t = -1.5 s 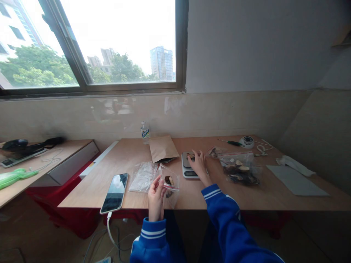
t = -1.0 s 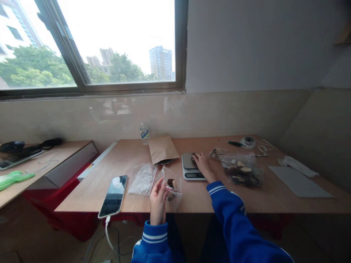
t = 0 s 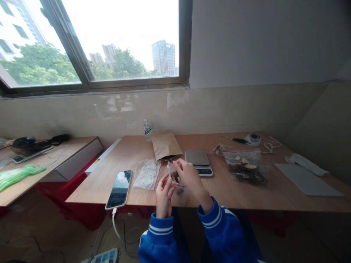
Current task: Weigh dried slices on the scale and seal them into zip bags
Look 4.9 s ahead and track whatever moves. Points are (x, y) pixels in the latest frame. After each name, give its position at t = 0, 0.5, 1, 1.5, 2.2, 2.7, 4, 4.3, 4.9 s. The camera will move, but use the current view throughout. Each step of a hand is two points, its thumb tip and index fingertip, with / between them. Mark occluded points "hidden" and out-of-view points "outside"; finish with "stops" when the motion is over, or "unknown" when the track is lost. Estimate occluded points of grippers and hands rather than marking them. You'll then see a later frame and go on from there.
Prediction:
clear zip bag with red seal: (177, 186) (177, 182) (192, 183) (188, 187) (200, 193) (198, 192) (199, 187) (198, 189) (197, 190)
left hand: (172, 179)/(168, 174) (170, 179)/(166, 174) (180, 178)/(182, 174) (166, 178)/(170, 180) (179, 178)/(180, 181) (179, 182)/(179, 177) (182, 179)/(179, 177) stops
right hand: (176, 160)/(175, 167) (181, 182)/(181, 171) (198, 174)/(193, 173) (202, 170)/(199, 173) (215, 175)/(209, 176) (213, 177)/(211, 177) (216, 179)/(214, 178) stops

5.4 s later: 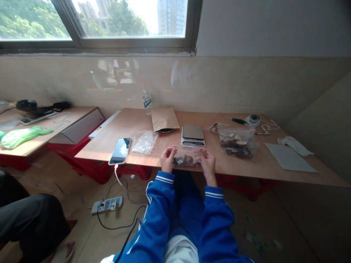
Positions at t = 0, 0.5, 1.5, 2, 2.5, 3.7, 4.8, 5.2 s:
clear zip bag with red seal: (187, 158) (185, 158) (186, 158) (185, 155) (185, 154) (184, 156) (181, 155) (206, 156)
left hand: (176, 148)/(175, 148) (173, 149)/(171, 149) (177, 151)/(176, 153) (181, 150)/(181, 150) (181, 150)/(181, 151) (174, 147)/(175, 149) (168, 145)/(169, 147) (179, 148)/(183, 149)
right hand: (198, 150)/(198, 149) (198, 150)/(197, 150) (197, 149)/(196, 147) (183, 148)/(184, 153) (182, 150)/(184, 154) (183, 150)/(185, 153) (194, 149)/(190, 152) (220, 141)/(219, 143)

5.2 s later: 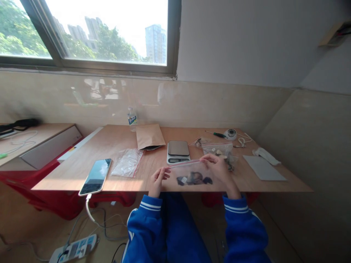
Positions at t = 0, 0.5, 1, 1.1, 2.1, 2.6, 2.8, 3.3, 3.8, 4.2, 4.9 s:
clear zip bag with red seal: (191, 175) (219, 164) (220, 166) stops
left hand: (164, 168)/(168, 169) (150, 165)/(155, 167) (147, 148)/(146, 142) (147, 148)/(146, 144) (147, 147)/(147, 147) stops
right hand: (203, 159)/(202, 161) (221, 164)/(221, 161) (216, 167)/(216, 163) (217, 167)/(216, 162) (151, 156)/(148, 154) unknown

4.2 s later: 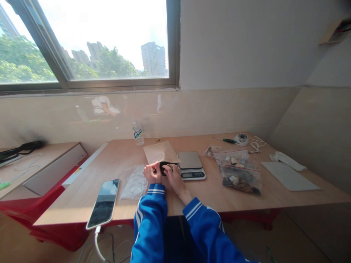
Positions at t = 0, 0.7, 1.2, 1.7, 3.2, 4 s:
bunch of dark dried slices: hidden (174, 182) (174, 182) (174, 182) (186, 158) (185, 161)
right hand: (165, 171)/(162, 167) (186, 156)/(184, 148) (199, 153)/(200, 147) (198, 154)/(198, 147) (190, 157)/(186, 155) (182, 186)/(179, 184)

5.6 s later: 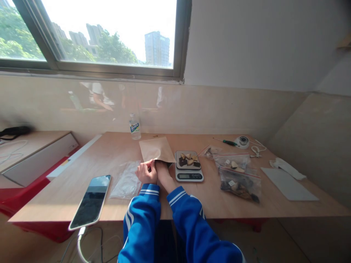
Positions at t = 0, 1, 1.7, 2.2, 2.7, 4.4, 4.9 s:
right hand: (148, 161)/(148, 161) (193, 166)/(190, 163) (152, 164)/(150, 161) unknown

